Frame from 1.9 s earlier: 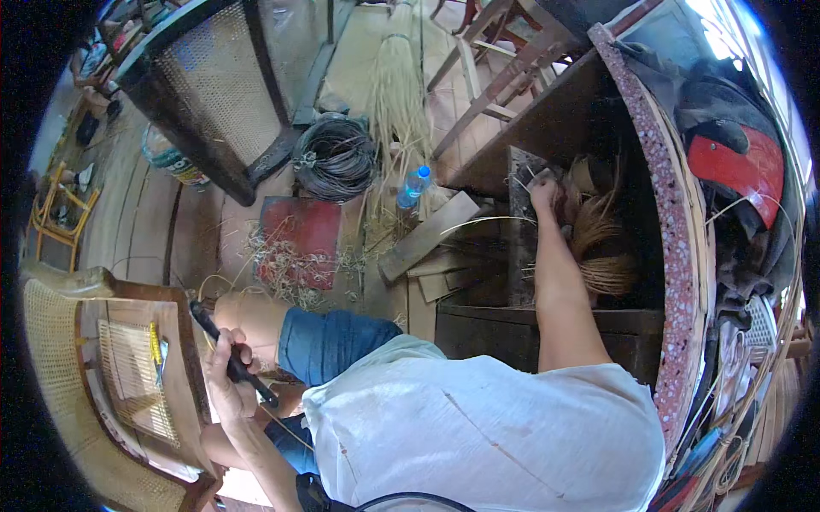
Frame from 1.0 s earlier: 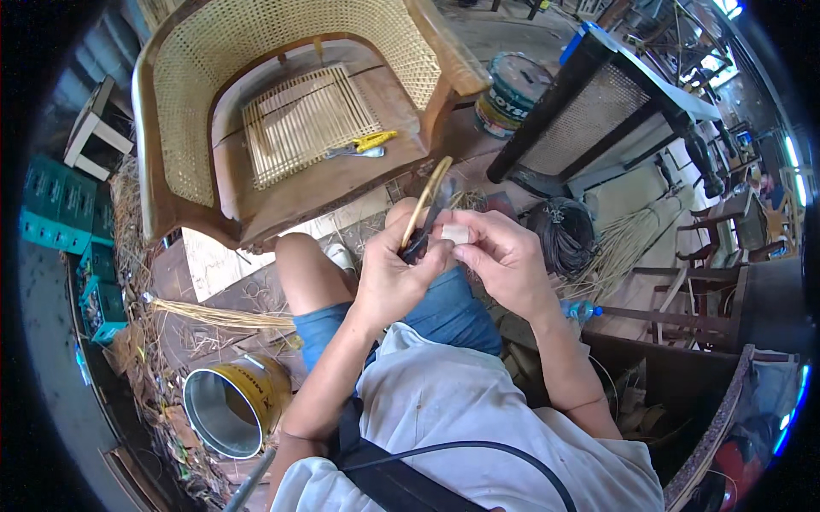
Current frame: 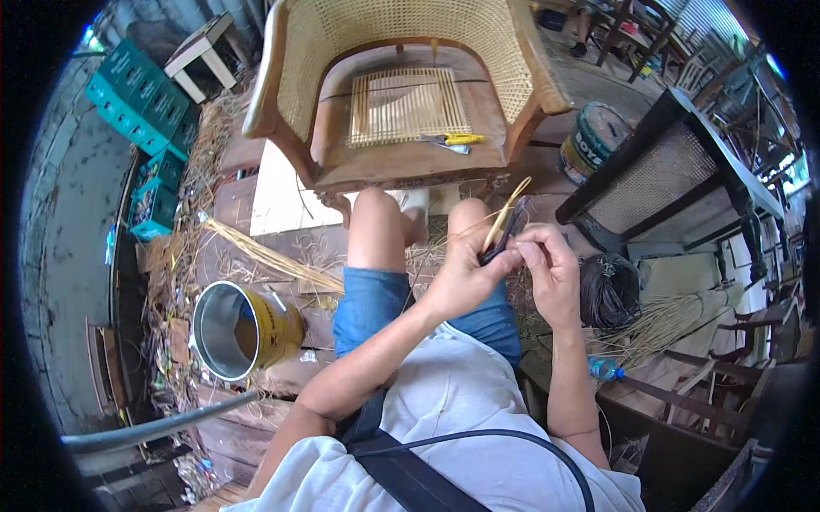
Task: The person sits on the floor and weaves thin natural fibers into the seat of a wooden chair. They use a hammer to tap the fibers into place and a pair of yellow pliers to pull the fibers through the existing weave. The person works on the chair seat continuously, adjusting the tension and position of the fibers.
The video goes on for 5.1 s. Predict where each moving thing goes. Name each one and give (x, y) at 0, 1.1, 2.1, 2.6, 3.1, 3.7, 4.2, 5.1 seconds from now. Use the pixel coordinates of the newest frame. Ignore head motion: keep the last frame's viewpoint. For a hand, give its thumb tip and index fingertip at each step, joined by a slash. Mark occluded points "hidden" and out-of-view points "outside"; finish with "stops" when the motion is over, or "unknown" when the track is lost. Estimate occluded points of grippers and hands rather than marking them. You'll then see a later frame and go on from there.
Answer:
black metal spokeshave: (501, 238) (495, 239) (659, 154) (643, 133) (732, 193) (528, 168) (575, 151) (493, 284)
long thin rattan strip: (505, 211) (466, 192) (548, 140) (569, 144) (521, 143) (491, 194) (514, 182) (491, 243)
small white pad: (515, 246) (502, 254) (670, 156) (659, 138) (599, 154) (538, 173) (586, 154) (507, 282)
left hand: (520, 252)/(517, 252) (478, 207)/(498, 199) (454, 124)/(465, 97) (519, 156)/(525, 160) (356, 162)/(361, 165) (474, 202)/(471, 212) (461, 212)/(457, 222) (473, 265)/(482, 262)
right hand: (523, 245)/(520, 243) (500, 258)/(497, 251) (679, 160)/(657, 151) (670, 141)/(647, 133) (741, 198)/(731, 182) (540, 170)/(527, 170) (590, 154)/(577, 152) (504, 288)/(501, 288)

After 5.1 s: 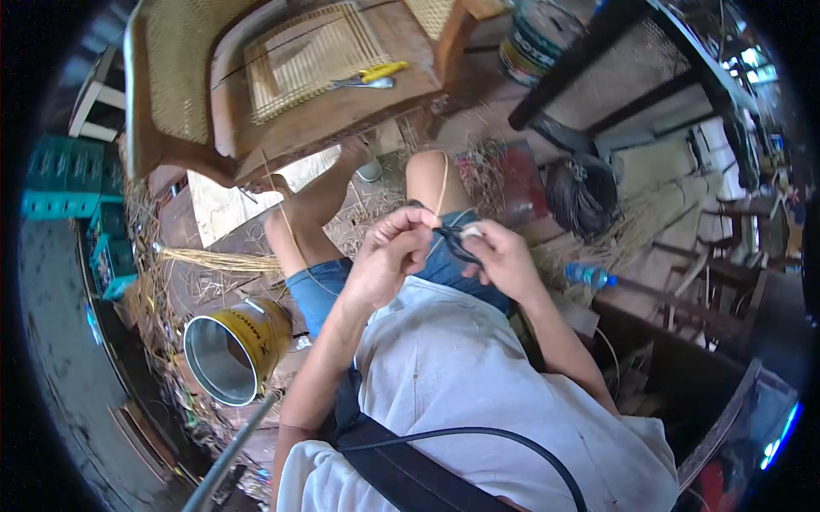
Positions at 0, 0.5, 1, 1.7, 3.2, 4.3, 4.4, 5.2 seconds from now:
black metal spokeshave: (456, 238) (414, 243) (415, 251) (415, 228) (419, 255) (486, 161) (500, 158) (423, 228)
long thin rattan strip: (442, 196) (432, 217) (448, 229) (417, 254) (445, 238) (440, 264) (445, 261) (450, 218)
small white pad: (471, 232) (427, 250) (427, 244) (428, 236) (433, 263) hidden hidden (432, 233)
left hand: (427, 233)/(436, 227) (422, 262)/(414, 253) (423, 266)/(417, 260) (401, 281)/(400, 285) (427, 280)/(422, 287) (364, 368)/(362, 373) (357, 371)/(355, 376) (427, 247)/(420, 257)
right hand: (470, 241)/(466, 239) (427, 247)/(433, 244) (425, 252)/(431, 273) (430, 219)/(438, 253) (435, 249)/(438, 281) (508, 162)/(495, 197) (517, 154)/(502, 189) (436, 219)/(446, 252)

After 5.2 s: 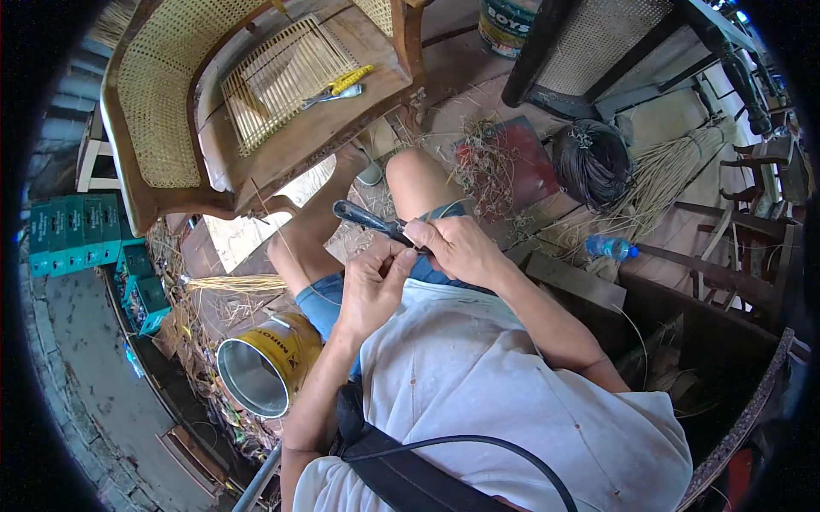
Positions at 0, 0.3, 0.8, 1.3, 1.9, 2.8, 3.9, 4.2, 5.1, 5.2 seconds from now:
black metal spokeshave: (402, 233) (407, 229) (400, 232) (405, 230) (439, 167) (420, 201) (407, 234) (408, 229) (407, 189) (402, 195)
long thin rattan strip: (429, 218) (418, 249) (429, 216) (414, 244) (427, 221) (414, 246) (418, 245) (412, 254) (435, 176) (439, 168)
small white pad: (413, 237) (415, 235) (412, 238) (418, 233) (453, 172) (436, 202) (425, 221) (423, 226) (425, 189) (420, 197)
left hand: (410, 252)/(407, 262) (410, 261)/(406, 269) (405, 247)/(406, 262) (404, 256)/(403, 265) (367, 335)/(360, 336) (392, 294)/(385, 300) (412, 258)/(406, 264) (399, 285)/(395, 291) (403, 233)/(396, 230) (415, 225)/(410, 238)
right hand: (411, 223)/(433, 253) (418, 219)/(435, 251) (414, 231)/(428, 250) (419, 219)/(427, 249) (455, 159)/(458, 194) (437, 189)/(445, 227) (423, 219)/(442, 252) (424, 211)/(443, 250) (428, 184)/(438, 212) (424, 191)/(432, 220)

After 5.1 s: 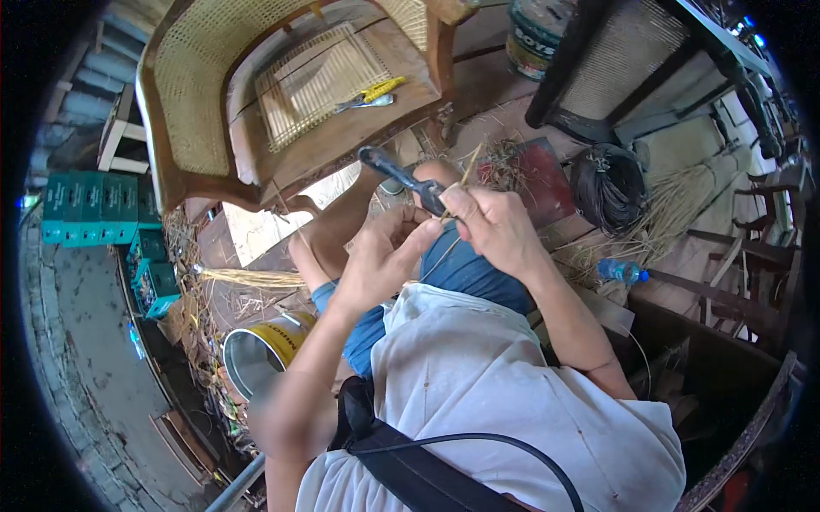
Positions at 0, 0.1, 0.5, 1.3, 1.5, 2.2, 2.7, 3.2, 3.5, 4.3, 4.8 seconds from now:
black metal spokeshave: (432, 196) (427, 201) (413, 229) (463, 164) (425, 211) (535, 113) (435, 188) hidden hidden (425, 235) (429, 247)
long thin rattan strip: (459, 186) (462, 179) (430, 238) (434, 224) (462, 190) (475, 233) (401, 226) (327, 127) (523, 179) (458, 211) (438, 260)
small white pad: (448, 197) (443, 204) (432, 229) (483, 164) (445, 211) (550, 117) (454, 191) hidden hidden (440, 237) (443, 244)
left hand: (425, 236)/(418, 235) (436, 230)/(430, 243) (422, 253)/(419, 262) (367, 299)/(357, 286) (430, 236)/(423, 253) (391, 354)/(381, 355) (365, 262)/(339, 233) (222, 322)/(271, 318) (253, 297)/(266, 301) (422, 250)/(416, 262) (435, 279)/(425, 293)
right hand: (452, 192)/(459, 220) (447, 199)/(452, 227) (429, 219)/(442, 254) (477, 160)/(487, 198) (445, 205)/(456, 236) (555, 103)/(548, 141) (456, 185)/(464, 211) (687, 5)/(690, 30) (721, 23)/(722, 38) (442, 249)/(444, 249) (453, 232)/(453, 250)

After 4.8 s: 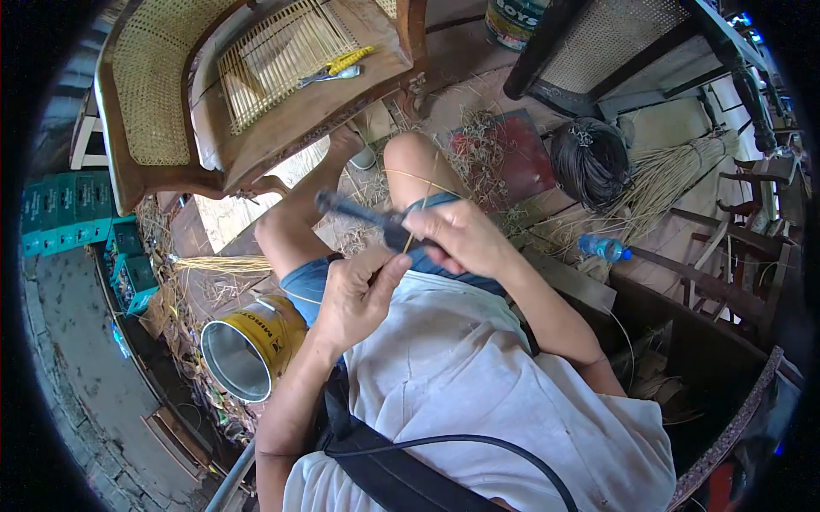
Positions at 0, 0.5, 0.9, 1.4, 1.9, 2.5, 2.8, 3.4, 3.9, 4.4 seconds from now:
black metal spokeshave: (398, 229) (429, 160) (447, 106) (385, 201) (413, 168) (472, 83) (451, 71) (379, 199) (427, 96) (390, 135)
long thin rattan strip: (409, 243) (404, 248) (437, 153) (425, 159) (397, 232) (407, 236) (444, 153) (387, 217) (385, 217) (352, 261)
small white pad: (414, 225) (448, 153) (466, 105) (405, 201) (432, 164) (462, 115) (488, 76) (394, 193) (447, 91) (416, 135)
left hand: (405, 265)/(395, 279) (358, 350)/(353, 364) (318, 409)/(311, 396) (403, 227)/(395, 246) (361, 304)/(355, 315) (334, 388)/(328, 390) (329, 259)/(323, 216) (381, 242)/(377, 250) (330, 348)/(322, 352) (377, 202)/(368, 185)
right hand: (424, 212)/(425, 232) (447, 146)/(446, 187) (470, 95)/(464, 133) (400, 205)/(413, 222) (427, 157)/(428, 197) (488, 83)/(486, 119) (499, 69)/(501, 104) (389, 184)/(404, 212) (453, 79)/(453, 117) (422, 132)/(435, 153)

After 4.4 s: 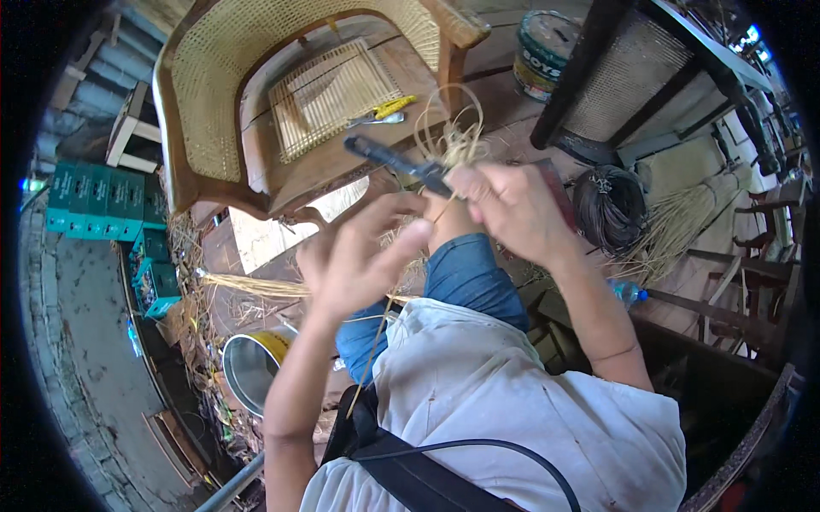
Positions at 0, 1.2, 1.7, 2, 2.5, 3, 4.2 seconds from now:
black metal spokeshave: (436, 178) (495, 150) (447, 196) (454, 217) (501, 169) (463, 185) (524, 140)
long thin rattan strip: (397, 282) (449, 254) (460, 214) (464, 232) (472, 238) (458, 219) (490, 213)
small white pad: (456, 179) (510, 148) (464, 198) (468, 214) (513, 165) (480, 188) (540, 140)
left hand: (424, 232)/(414, 220) (375, 369)/(366, 371) (457, 224)/(454, 238) (459, 245)/(450, 253) (422, 314)/(417, 320) (427, 262)/(412, 234) (433, 284)/(427, 286)
right hand: (462, 177)/(471, 195) (509, 142)/(505, 175) (462, 200)/(469, 223) (475, 201)/(472, 233) (516, 155)/(512, 183) (482, 178)/(492, 209) (541, 137)/(532, 167)

